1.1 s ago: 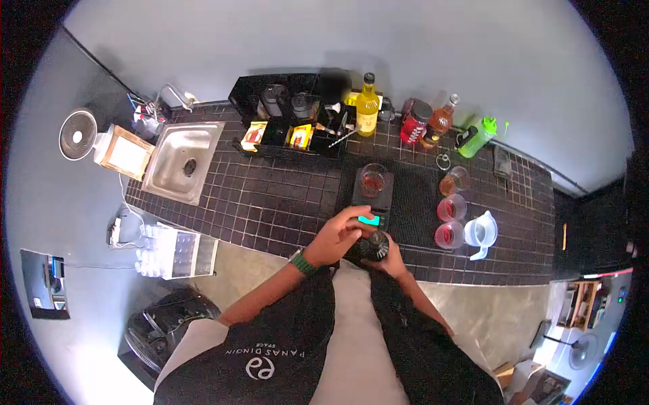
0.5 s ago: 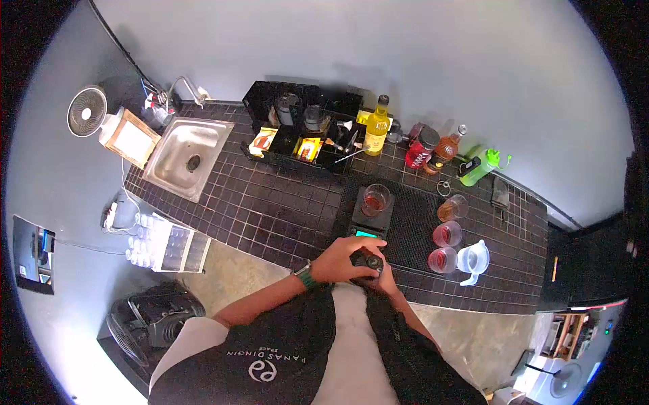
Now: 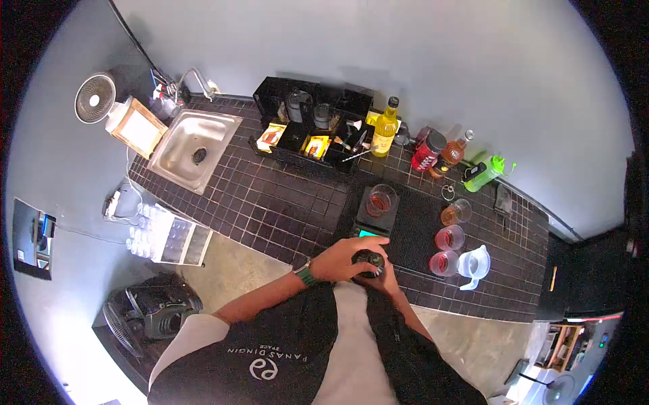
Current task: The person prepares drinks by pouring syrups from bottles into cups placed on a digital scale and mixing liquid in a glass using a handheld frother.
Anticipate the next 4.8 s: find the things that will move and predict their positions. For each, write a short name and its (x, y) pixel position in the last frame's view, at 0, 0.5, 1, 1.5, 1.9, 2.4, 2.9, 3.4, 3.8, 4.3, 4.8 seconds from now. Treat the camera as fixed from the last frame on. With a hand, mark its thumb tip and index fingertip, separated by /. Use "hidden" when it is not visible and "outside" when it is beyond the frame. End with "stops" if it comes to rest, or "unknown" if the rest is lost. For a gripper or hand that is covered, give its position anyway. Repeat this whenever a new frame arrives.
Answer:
dark syrup bottle with black cap: (366, 264) (299, 205) (274, 176) stops
left hand: (375, 273)/(385, 255) (291, 189)/(270, 156) (259, 159)/(240, 145) (265, 158)/(248, 147) (266, 159)/(248, 148) (267, 159)/(250, 150) stops
right hand: (358, 279)/(368, 250) (363, 241)/(375, 227) (574, 300)/(494, 375) (540, 244)/(482, 338) outside/(324, 355) (324, 323)/(324, 299) (385, 258)/(389, 238) (386, 259)/(383, 238) (386, 259)/(390, 239) (389, 252)/(394, 242) (388, 252)/(393, 243)

